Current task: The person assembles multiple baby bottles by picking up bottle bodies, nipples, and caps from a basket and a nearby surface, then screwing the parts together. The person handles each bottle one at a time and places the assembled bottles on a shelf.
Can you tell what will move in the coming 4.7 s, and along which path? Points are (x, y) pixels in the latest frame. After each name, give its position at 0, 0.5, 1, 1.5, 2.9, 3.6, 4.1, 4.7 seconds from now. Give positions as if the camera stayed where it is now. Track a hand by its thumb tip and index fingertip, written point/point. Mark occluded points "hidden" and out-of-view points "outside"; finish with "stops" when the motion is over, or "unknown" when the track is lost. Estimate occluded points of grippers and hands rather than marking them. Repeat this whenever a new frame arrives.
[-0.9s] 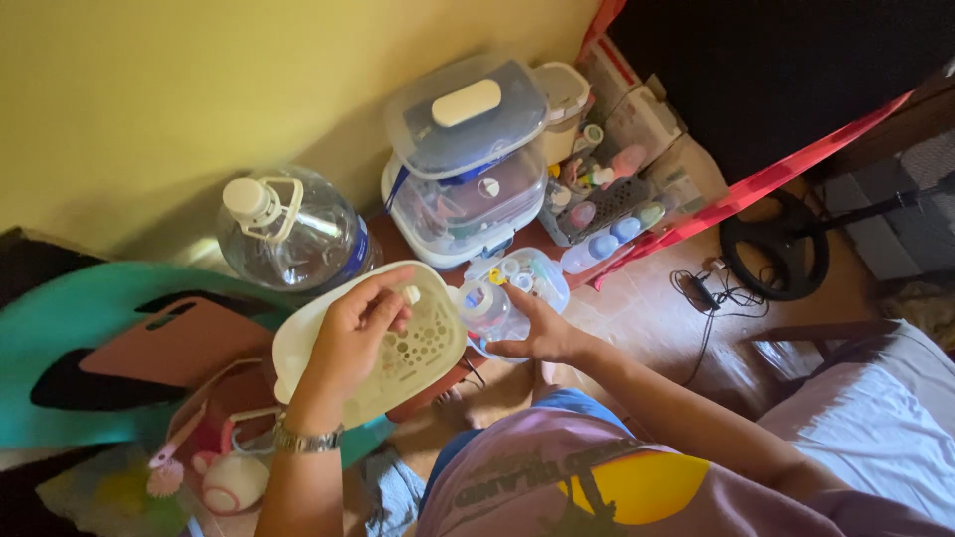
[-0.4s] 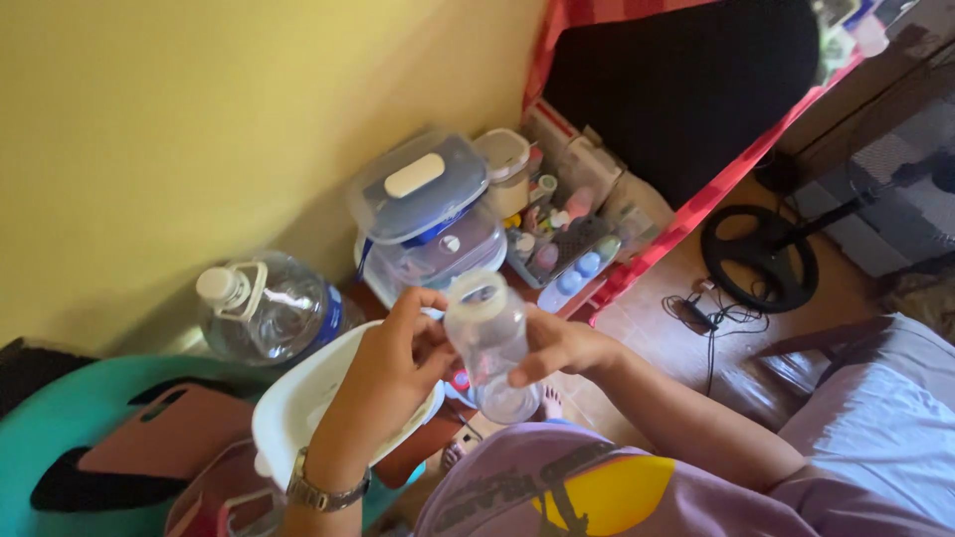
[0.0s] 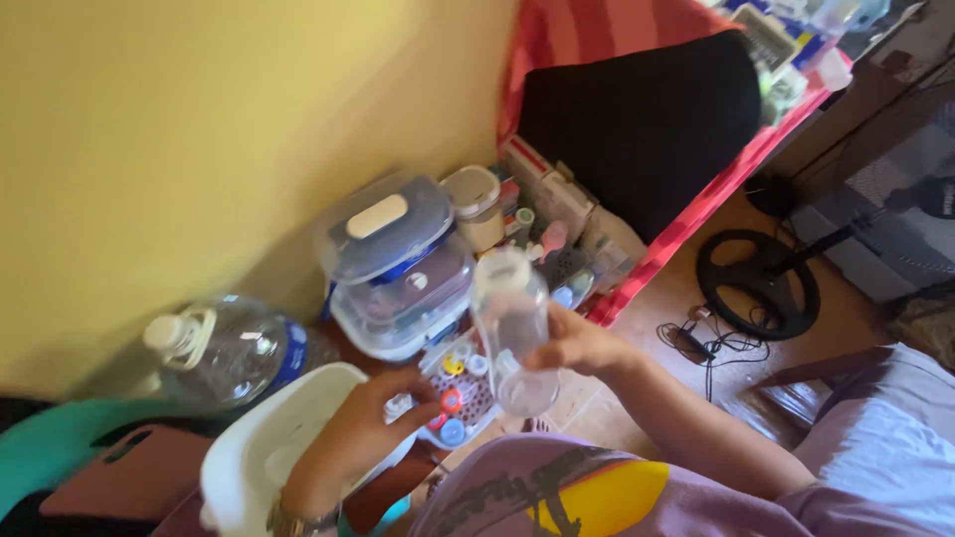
clear baby bottle body: (515, 334) (563, 306) (536, 315) (536, 312) (545, 345) (575, 331) (576, 318) (486, 357)
clear bottle nipple: (400, 406) (507, 229) (564, 174) (618, 180) (541, 332) (575, 318) (580, 305) (468, 360)
light blue screw ring: (452, 433) (452, 433) (452, 433) (452, 433) hidden hidden hidden (414, 393)
left hand: (439, 408)/(433, 401) (538, 237)/(540, 210) (619, 200)/(625, 158) (654, 201)/(664, 177) (564, 344)/(555, 302) (435, 411)/(411, 426) (432, 429)/(434, 427) (439, 407)/(427, 367)
right hand: (526, 370)/(479, 325) (573, 345)/(525, 277) (540, 354)/(519, 306) (539, 350)/(519, 303) (547, 383)/(541, 343) (573, 372)/(562, 319) (567, 354)/(570, 309) (487, 389)/(463, 340)

